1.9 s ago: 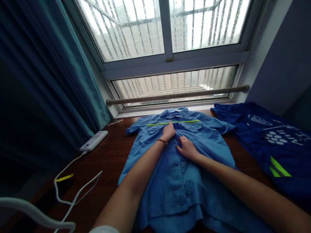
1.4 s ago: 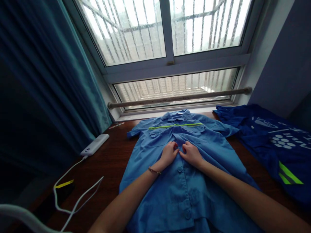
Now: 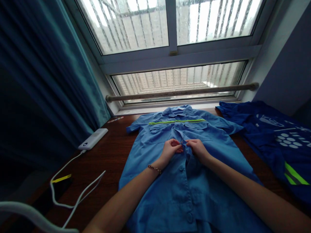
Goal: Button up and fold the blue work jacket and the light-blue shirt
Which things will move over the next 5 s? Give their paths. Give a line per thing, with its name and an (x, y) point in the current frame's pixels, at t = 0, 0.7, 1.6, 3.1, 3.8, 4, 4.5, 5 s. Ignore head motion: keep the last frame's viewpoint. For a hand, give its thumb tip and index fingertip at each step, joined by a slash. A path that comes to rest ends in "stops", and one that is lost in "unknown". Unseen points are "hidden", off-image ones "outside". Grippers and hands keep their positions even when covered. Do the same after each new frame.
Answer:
left hand: (184, 145)/(180, 144) (183, 144)/(179, 146) (179, 144)/(175, 142) (175, 140)/(174, 137) (181, 153)/(180, 151) (181, 154)/(180, 153) (182, 154)/(178, 154) (184, 156)/(181, 153)
right hand: (185, 142)/(185, 146) (183, 149)/(184, 148) (181, 151)/(184, 151) (189, 185)/(188, 162) (186, 150)/(188, 151) (183, 152)/(186, 152) (185, 156)/(187, 154) (184, 151)/(183, 150)

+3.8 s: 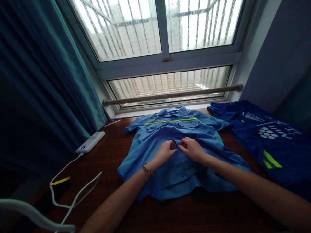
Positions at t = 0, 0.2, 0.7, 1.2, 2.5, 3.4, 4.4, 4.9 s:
right hand: (180, 145)/(182, 147) (177, 148)/(180, 148) (179, 152)/(181, 149) (178, 147)/(177, 147) (177, 150)/(177, 149) (177, 149)/(176, 147) (174, 150)/(179, 148) (176, 145)/(180, 150)

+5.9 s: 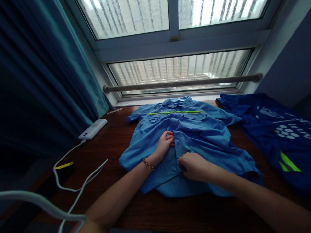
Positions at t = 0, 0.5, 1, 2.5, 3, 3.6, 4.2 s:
left hand: (176, 139)/(174, 135) (181, 145)/(178, 143) (191, 166)/(191, 161) (188, 151)/(183, 147) (185, 150)/(186, 143) (179, 147)/(183, 142) (178, 148)/(184, 145)
right hand: (187, 169)/(185, 169) (193, 147)/(194, 151) (196, 128)/(200, 134) (186, 146)/(185, 147) (187, 146)/(185, 146) (191, 149)/(182, 145) (190, 153)/(181, 146)

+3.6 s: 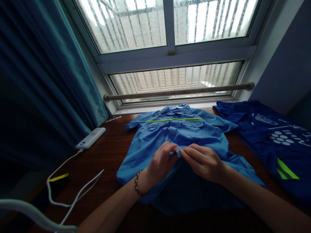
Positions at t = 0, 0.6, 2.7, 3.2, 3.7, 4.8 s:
light-blue shirt with neon stripe: (178, 146) (178, 146) (181, 164) (181, 164) hidden (179, 162)
left hand: (176, 156)/(179, 151) (175, 157)/(180, 154) (146, 185)/(150, 167) (144, 130)/(138, 128) (144, 130)/(139, 128) (142, 130)/(138, 131)
right hand: (187, 159)/(179, 155) (187, 162)/(178, 155) (225, 137)/(223, 131) (202, 121)/(203, 118) unknown

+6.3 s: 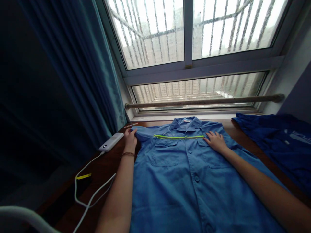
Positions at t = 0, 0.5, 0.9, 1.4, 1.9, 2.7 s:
light-blue shirt with neon stripe: (193, 177) (195, 177) (194, 176) (193, 173) (202, 150) (204, 169)
left hand: (138, 128)/(137, 127) (162, 137)/(159, 135) (160, 135)/(151, 130) unknown
right hand: (204, 139)/(206, 133) (205, 139)/(207, 133) (214, 127)/(216, 128) (212, 118)/(215, 121) (232, 94)/(233, 91) (269, 172)/(256, 151)

